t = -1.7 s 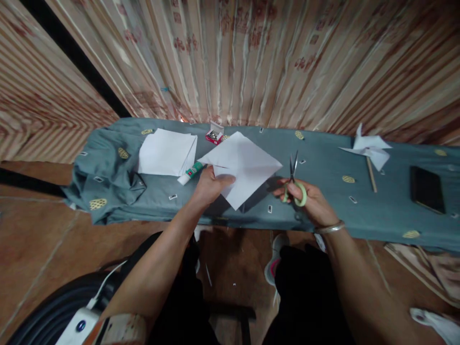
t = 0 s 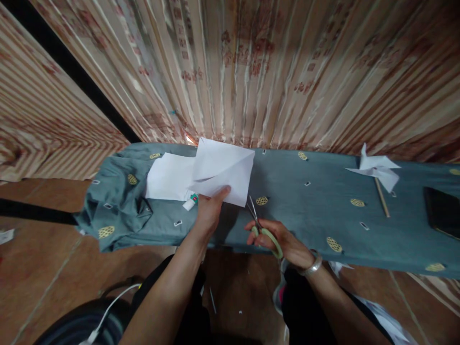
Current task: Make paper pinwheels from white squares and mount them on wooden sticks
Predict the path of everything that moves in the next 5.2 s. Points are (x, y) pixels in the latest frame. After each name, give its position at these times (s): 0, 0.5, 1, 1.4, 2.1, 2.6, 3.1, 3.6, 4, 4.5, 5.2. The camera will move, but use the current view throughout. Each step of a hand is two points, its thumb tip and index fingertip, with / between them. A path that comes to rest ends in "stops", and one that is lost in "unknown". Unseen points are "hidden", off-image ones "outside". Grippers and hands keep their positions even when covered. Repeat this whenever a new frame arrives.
white paper square with diagonal cuts: (223, 171) (227, 174) (230, 175) (230, 174) (229, 174) (233, 177) (232, 178) (236, 181) (236, 179) (238, 182) (240, 182)
left hand: (233, 186)/(222, 175) (235, 190)/(227, 180) (236, 192)/(228, 182) (235, 192)/(228, 182) (235, 191)/(229, 186) (238, 194)/(230, 184) (236, 194)/(229, 183) (240, 197)/(233, 189) (239, 197)/(232, 190) (243, 200)/(234, 188) (244, 201)/(235, 189)
right hand: (254, 236)/(247, 232) (249, 238)/(244, 236) (247, 239)/(244, 237) (243, 245)/(245, 238) (243, 243)/(245, 237) (243, 243)/(245, 237) (242, 241)/(245, 237) (242, 239)/(245, 234) stops

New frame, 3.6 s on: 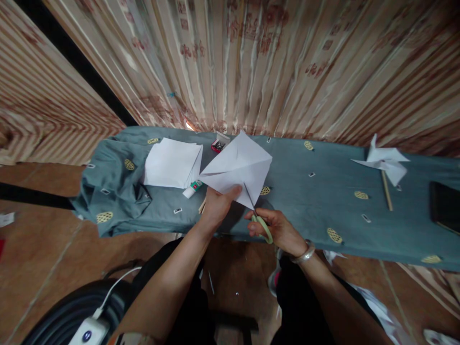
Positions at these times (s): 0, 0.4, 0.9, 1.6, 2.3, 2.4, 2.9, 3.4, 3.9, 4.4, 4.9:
white paper square with diagonal cuts: (239, 169) (238, 167) (241, 170) (242, 171) (241, 171) (241, 171) (243, 172) (244, 174) (245, 177) (249, 181) (243, 171)
right hand: (243, 228)/(246, 223) (244, 229)/(247, 223) (244, 227)/(245, 222) (244, 225)/(244, 220) (244, 225)/(245, 223) (244, 225)/(245, 222) (246, 224)/(246, 222) (253, 219)/(251, 223) (253, 221)/(251, 223) (247, 223)/(245, 218) (241, 228)/(242, 218)

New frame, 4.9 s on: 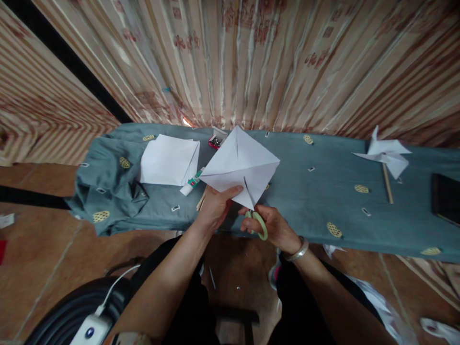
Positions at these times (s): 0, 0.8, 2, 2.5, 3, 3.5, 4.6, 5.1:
white paper square with diagonal cuts: (240, 167) (242, 169) (239, 169) (225, 161) (241, 178) (257, 200) (226, 161) (232, 163)
green-handled scissors: (254, 213) (258, 213) (256, 213) (256, 219) (310, 185) (296, 192) (263, 220) (258, 224)
left hand: (245, 187)/(236, 174) (246, 190)/(235, 176) (244, 188)/(233, 172) (234, 178)/(224, 164) (241, 195)/(235, 180) (251, 207)/(247, 200) (234, 175)/(222, 168) (237, 178)/(223, 167)
right hand: (239, 225)/(240, 214) (242, 220)/(244, 220) (240, 218)/(242, 218) (250, 233)/(251, 232) (287, 191)/(290, 184) (279, 199)/(282, 192) (251, 227)/(249, 221) (245, 231)/(246, 229)

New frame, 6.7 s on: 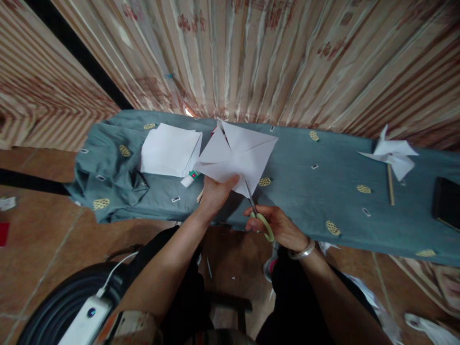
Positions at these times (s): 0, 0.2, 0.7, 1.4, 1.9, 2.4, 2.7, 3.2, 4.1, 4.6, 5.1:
white paper square with diagonal cuts: (236, 156) (236, 156) (235, 156) (235, 156) (241, 161) (244, 163) (245, 163) (246, 164) stops
left hand: (239, 175)/(227, 159) (239, 175)/(227, 159) (238, 175)/(227, 160) (238, 175)/(228, 163) (242, 179)/(233, 169) (244, 182)/(233, 167) (245, 182)/(236, 172) (246, 184)/(237, 173) (247, 186)/(240, 176) stops
right hand: (246, 220)/(245, 222) (246, 221)/(245, 221) (244, 221)/(246, 220) (244, 221)/(247, 220) (245, 221)/(247, 218) (245, 221)/(247, 217) (245, 220)/(248, 219) (245, 219)/(247, 217) (246, 215)/(253, 221) stops

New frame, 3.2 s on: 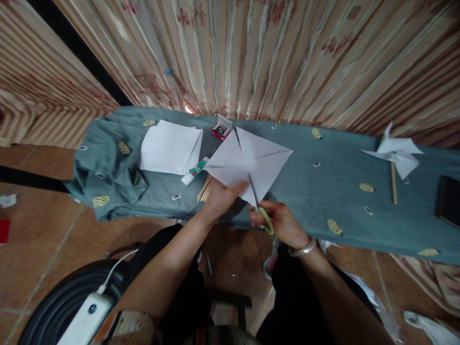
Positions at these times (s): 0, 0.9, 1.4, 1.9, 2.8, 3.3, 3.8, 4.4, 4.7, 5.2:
white paper square with diagonal cuts: (247, 162) (248, 166) (248, 166) (249, 165) (243, 162) (255, 173) (258, 177) (253, 177) stops
green-handled scissors: (259, 207) (260, 206) (260, 206) (260, 205) (265, 213) (309, 189) (313, 183) (316, 188) stops
left hand: (247, 182)/(238, 171) (248, 184)/(241, 174) (248, 184)/(242, 175) (248, 184)/(242, 174) (244, 177)/(237, 167) (255, 186)/(249, 174) (247, 183)/(235, 157) (258, 200)/(262, 185) stops
right hand: (246, 217)/(248, 215) (247, 213)/(254, 219) (246, 214)/(256, 220) (246, 213)/(254, 220) (254, 225)/(255, 218) (302, 196)/(312, 185) (310, 193)/(319, 181) (270, 175)/(278, 163) (268, 175)/(269, 163) (290, 174)/(289, 163)

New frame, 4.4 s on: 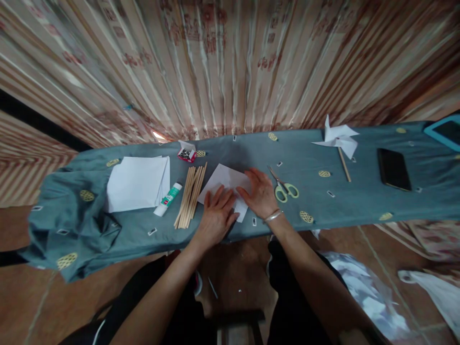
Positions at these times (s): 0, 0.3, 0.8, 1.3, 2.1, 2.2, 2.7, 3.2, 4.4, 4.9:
green and white glue stick: (167, 199) (167, 199) (167, 199) (167, 199) (171, 199) (171, 196) (224, 213) (246, 184) (236, 181) (234, 181)
left hand: (236, 213)/(237, 197) (236, 213)/(237, 198) (236, 214)/(237, 199) (235, 215)/(234, 197) (168, 207)/(169, 197) (171, 204)/(171, 195) (220, 219)/(229, 215) (222, 212)/(228, 204) (233, 216)/(236, 206) (233, 216)/(236, 205)
right hand: (241, 186)/(246, 173) (240, 186)/(239, 174) (259, 180)/(257, 170) (251, 184)/(247, 175) (239, 190)/(235, 182) (236, 191)/(233, 184) (224, 217)/(219, 211) (245, 182)/(245, 188) (228, 185)/(236, 186) (226, 187)/(234, 188)

